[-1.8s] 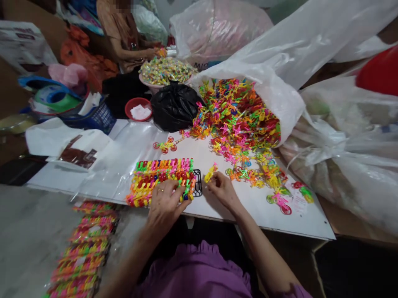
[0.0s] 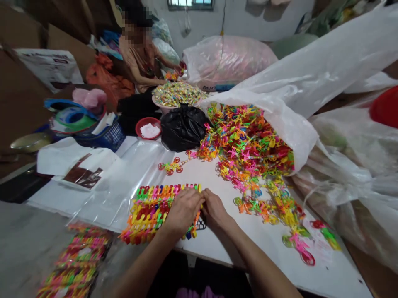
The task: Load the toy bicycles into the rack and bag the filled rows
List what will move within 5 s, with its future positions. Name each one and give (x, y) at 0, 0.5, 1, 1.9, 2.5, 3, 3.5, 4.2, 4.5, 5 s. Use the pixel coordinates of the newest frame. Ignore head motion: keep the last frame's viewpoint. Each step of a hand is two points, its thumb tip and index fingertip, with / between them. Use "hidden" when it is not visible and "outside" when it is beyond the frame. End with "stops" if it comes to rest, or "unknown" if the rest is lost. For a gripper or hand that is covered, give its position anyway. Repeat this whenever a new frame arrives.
black plastic rack with rows of toy bicycles: (162, 214) (165, 216) (168, 220) (168, 220) (168, 220) (168, 220) (168, 220) (170, 217) (174, 216) (169, 218)
yellow toy bicycle with red wheels: (176, 165) (176, 165) (168, 170) (189, 171) (208, 184) (207, 193) (200, 180) (214, 196) (219, 209) (204, 230)
left hand: (204, 200)/(205, 201) (200, 204)/(206, 205) (165, 156)/(169, 155) (181, 167)/(176, 156) (207, 193)/(204, 184) (206, 201)/(204, 198) (199, 183)/(196, 176) (200, 200)/(206, 196) (197, 206)/(202, 200) (207, 241)/(210, 226)
right hand: (204, 203)/(201, 204) (189, 168)/(189, 168) (165, 170)/(168, 168) (191, 174)/(187, 174) (214, 185)/(213, 191) (210, 194)/(214, 201) (215, 187)/(214, 183) (209, 205)/(210, 207) (212, 216)/(212, 217) (207, 235)/(202, 232)

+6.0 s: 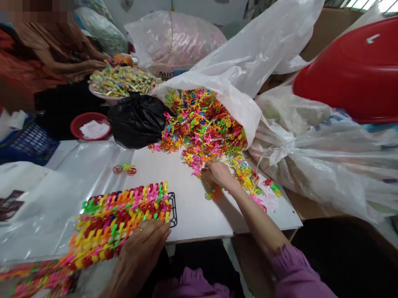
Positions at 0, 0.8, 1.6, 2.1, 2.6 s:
black plastic rack with rows of toy bicycles: (124, 223) (122, 225) (125, 219) (126, 218) (127, 213)
pink toy bicycle: (200, 168) (173, 189) (172, 188) hidden hidden
pink and yellow toy bicycle: hidden (187, 161) (187, 161) (187, 161) (189, 169)
left hand: (166, 232)/(170, 226) (169, 197)/(173, 190) (174, 195)/(174, 189) (171, 198)/(174, 195) (171, 185)/(172, 185)
right hand: (207, 172)/(205, 171) (174, 194)/(173, 192) (176, 201)/(172, 194) (191, 182)/(185, 179) (196, 174)/(194, 173)

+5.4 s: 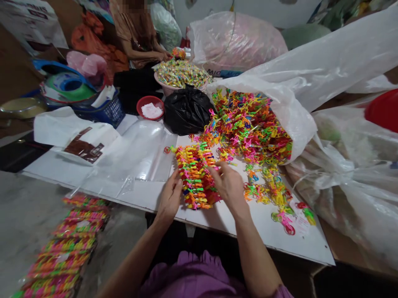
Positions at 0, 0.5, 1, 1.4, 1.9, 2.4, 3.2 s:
black plastic rack with rows of toy bicycles: (197, 175) (190, 181) stops
clear plastic bag: (137, 156) (134, 152) (124, 154) (51, 114) (146, 170) (166, 149) (204, 177)
left hand: (180, 178)/(177, 168) (148, 140)/(149, 136) (139, 114)/(134, 109) outside/(87, 9) (152, 151)/(155, 148) (164, 154)/(162, 149) (211, 155)/(198, 157)
right hand: (213, 164)/(216, 164) (218, 186)/(215, 186) (233, 184)/(230, 180) (154, 121)/(157, 117) (168, 118)/(167, 134) (197, 108)/(184, 125) (217, 150)/(220, 139)

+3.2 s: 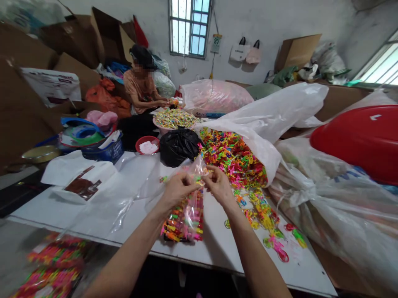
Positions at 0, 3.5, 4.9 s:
black plastic rack with rows of toy bicycles: (185, 215) hidden (184, 254)
clear plastic bag: (192, 200) hidden (183, 220)
right hand: (203, 179)/(206, 170) (281, 229)/(276, 225) (214, 246)/(206, 237)

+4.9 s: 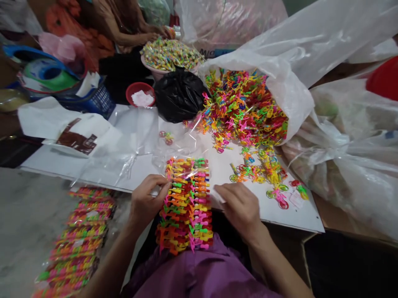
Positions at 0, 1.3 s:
clear plastic bag: (185, 175) (188, 202)
small white paper label: (217, 195) (189, 207)
left hand: (168, 185)/(168, 186) (152, 257)/(147, 261)
right hand: (218, 199)/(210, 191) (213, 248)/(217, 251)

